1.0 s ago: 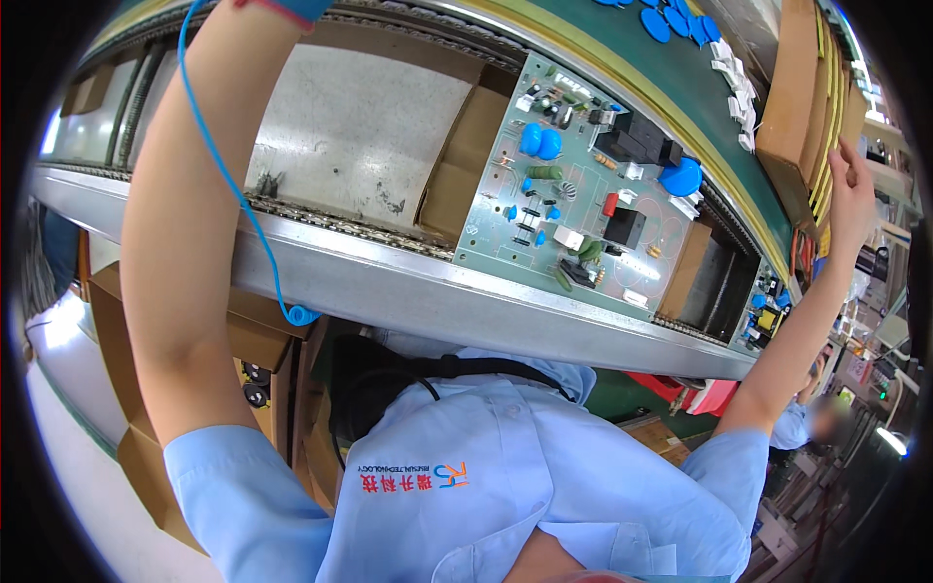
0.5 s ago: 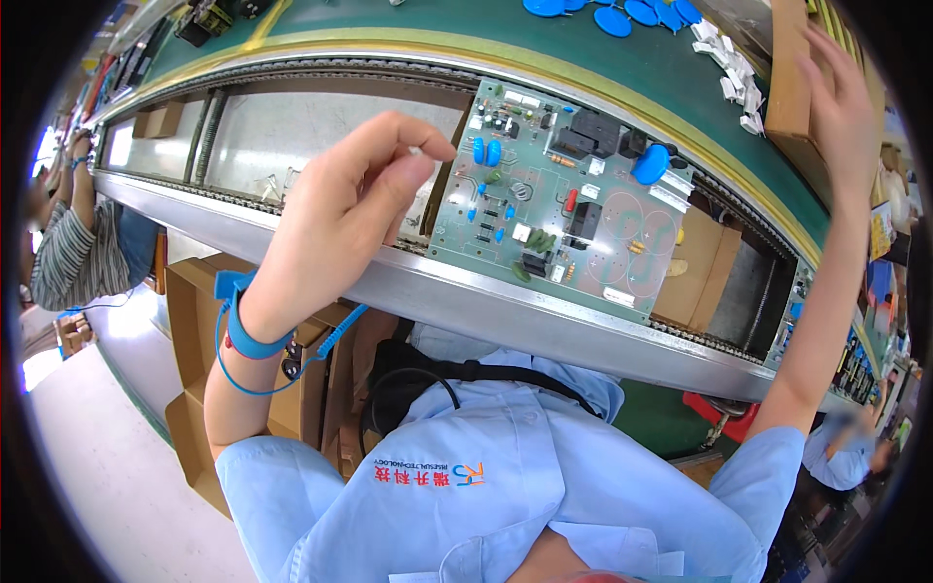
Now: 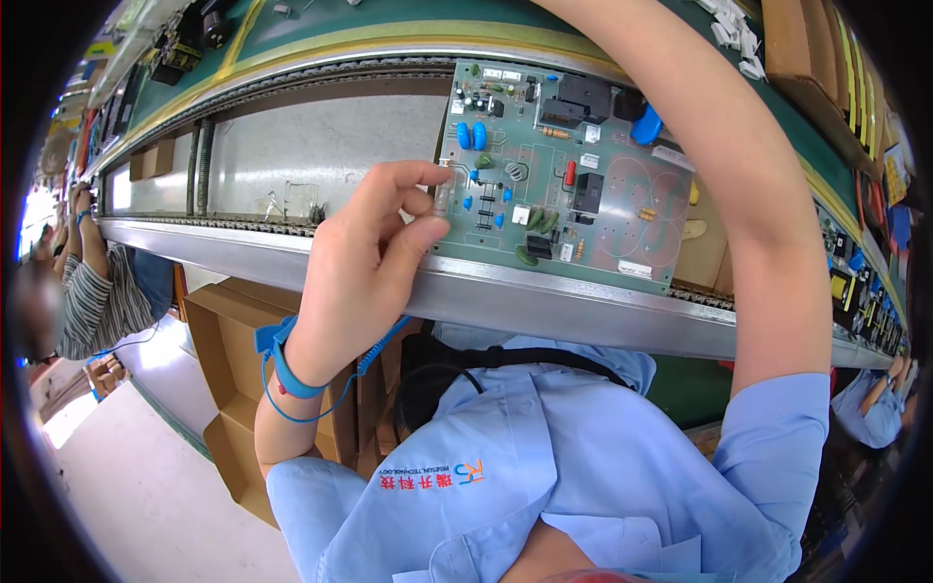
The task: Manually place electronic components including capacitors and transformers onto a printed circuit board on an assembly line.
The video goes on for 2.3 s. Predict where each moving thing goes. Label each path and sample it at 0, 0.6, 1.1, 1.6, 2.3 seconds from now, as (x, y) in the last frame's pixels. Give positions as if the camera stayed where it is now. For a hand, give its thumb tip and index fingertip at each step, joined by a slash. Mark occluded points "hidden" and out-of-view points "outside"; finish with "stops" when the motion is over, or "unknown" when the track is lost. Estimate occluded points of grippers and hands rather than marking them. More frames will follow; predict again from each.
grey-pink cylindrical resistor: (421, 154) (442, 163) (449, 158) (457, 191) (457, 191)
grey-pink cylindrical resistor: hidden hidden (547, 155) (492, 227) hidden
left hand: (433, 229)/(438, 181) (446, 214)/(454, 175) (437, 207)/(453, 174) (423, 268)/(429, 246) (443, 286)/(438, 268)
right hand: outside outside (572, 176)/(540, 149) (517, 226)/(497, 213) (514, 226)/(496, 216)

